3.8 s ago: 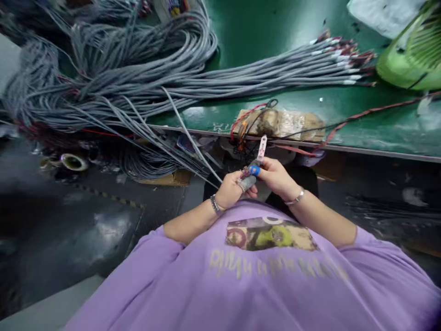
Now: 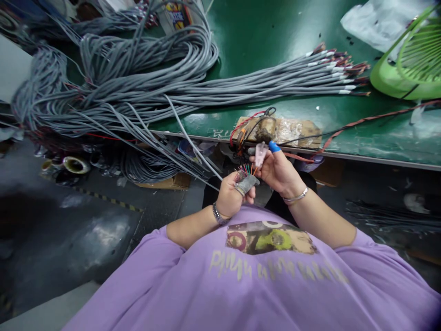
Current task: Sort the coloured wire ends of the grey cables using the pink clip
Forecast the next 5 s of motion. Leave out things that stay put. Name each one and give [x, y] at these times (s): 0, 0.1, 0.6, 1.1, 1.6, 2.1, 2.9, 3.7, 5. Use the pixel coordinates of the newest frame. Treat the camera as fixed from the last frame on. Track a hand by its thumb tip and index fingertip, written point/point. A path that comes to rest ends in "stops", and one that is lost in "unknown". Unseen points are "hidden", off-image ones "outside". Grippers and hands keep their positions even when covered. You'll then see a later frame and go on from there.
grey cable with coloured wire ends: [247, 171] [246, 170] [247, 170] [245, 172] [244, 177] [253, 186] [250, 185] [248, 180] [246, 186]
left hand: [254, 178]/[251, 183] [255, 176]/[252, 182] [257, 175]/[253, 180] [253, 178]/[251, 183] [254, 175]/[255, 167] [263, 192]/[264, 180] [262, 192]/[253, 191] [254, 183]/[249, 188] [261, 192]/[252, 192]
right hand: [268, 138]/[256, 152] [263, 144]/[256, 153] [269, 136]/[254, 152] [277, 136]/[256, 153] [279, 169]/[274, 168] [260, 185]/[262, 179] [253, 188]/[255, 181] [250, 180]/[254, 179] [246, 183]/[248, 182]

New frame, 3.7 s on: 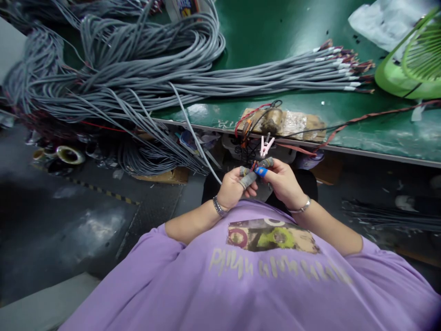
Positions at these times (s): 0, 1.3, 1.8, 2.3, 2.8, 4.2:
left hand: [258, 173]/[252, 179] [264, 183]/[254, 184] [260, 177]/[253, 183] [259, 175]/[251, 183] [255, 170]/[248, 178] [262, 175]/[252, 183]

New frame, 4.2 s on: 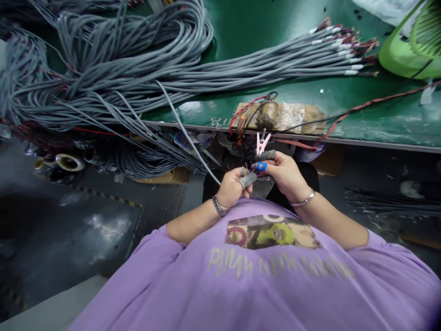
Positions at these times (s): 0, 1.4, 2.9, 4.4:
grey cable with coloured wire ends: [250, 171] [256, 163] [254, 162] [250, 162]
left hand: [259, 174]/[250, 183] [264, 168]/[259, 171] [264, 165]/[256, 171] [259, 166]/[250, 174]
right hand: [254, 167]/[259, 160] [272, 120]/[257, 141] [272, 119]/[256, 139] [268, 127]/[257, 142]

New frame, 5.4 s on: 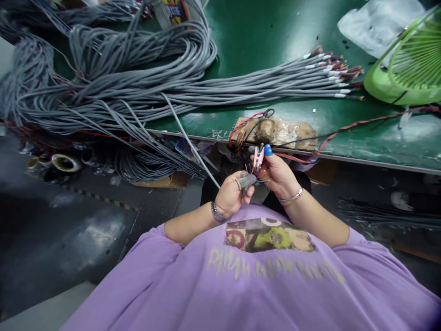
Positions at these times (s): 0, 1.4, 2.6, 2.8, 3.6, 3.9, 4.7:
grey cable with coloured wire ends: [249, 174] [248, 172] [247, 179] [250, 180] [247, 178] [244, 177] [240, 176]
left hand: [257, 175]/[249, 182] [255, 175]/[246, 181] [255, 182]/[247, 189] [260, 186]/[251, 190] [259, 181]/[255, 189] [255, 183]/[252, 190] [249, 178]/[247, 185]
right hand: [264, 141]/[256, 152] [266, 144]/[256, 155] [262, 174]/[257, 179] [256, 178]/[257, 180] [253, 178]/[257, 179] [249, 176]/[252, 175] [247, 176]/[251, 175]

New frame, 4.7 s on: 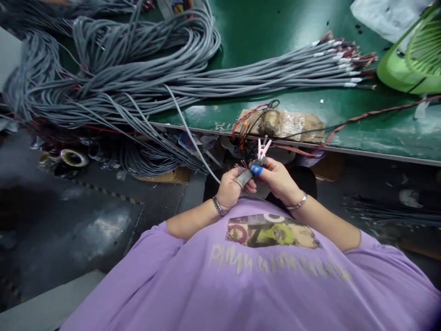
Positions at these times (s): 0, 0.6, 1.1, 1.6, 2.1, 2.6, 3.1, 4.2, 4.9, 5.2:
grey cable with coloured wire ends: [243, 169] [242, 168] [243, 167] [249, 165] [252, 165] [250, 164] [252, 165] [254, 165] [251, 165] [250, 164]
left hand: [252, 171]/[250, 178] [250, 170]/[249, 178] [251, 169]/[249, 177] [254, 168]/[251, 177] [260, 169]/[254, 177] [258, 169]/[254, 178] [259, 170]/[255, 174] [260, 173]/[257, 175] [257, 170]/[255, 178] [257, 168]/[255, 176]
right hand: [250, 169]/[254, 168] [251, 169]/[253, 167] [250, 167]/[256, 170] [280, 141]/[264, 158] [271, 136]/[259, 149] [275, 129]/[258, 146] [267, 137]/[259, 148] [273, 130]/[261, 146] [266, 140]/[257, 147] [269, 133]/[258, 147]

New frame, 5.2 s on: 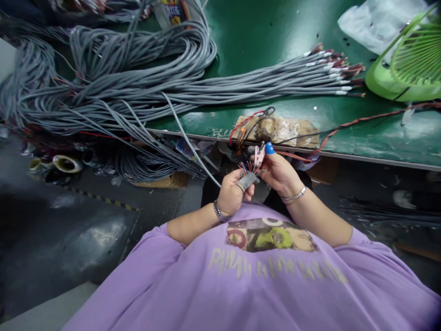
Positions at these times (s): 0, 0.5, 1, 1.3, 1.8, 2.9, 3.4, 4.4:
grey cable with coloured wire ends: [247, 170] [249, 172] [252, 181] [252, 185] [252, 185] [250, 173] [250, 170] [247, 170]
left hand: [255, 174]/[253, 181] [256, 177]/[253, 186] [265, 189]/[257, 193] [266, 192]/[256, 197] [267, 190]/[257, 195] [256, 178]/[253, 183] [259, 173]/[256, 180] [258, 174]/[255, 179]
right hand: [266, 139]/[255, 153] [274, 137]/[255, 155] [256, 180]/[260, 179] [252, 183]/[256, 182] [252, 182]/[255, 180] [272, 145]/[261, 162] [272, 136]/[254, 154] [263, 145]/[255, 155]

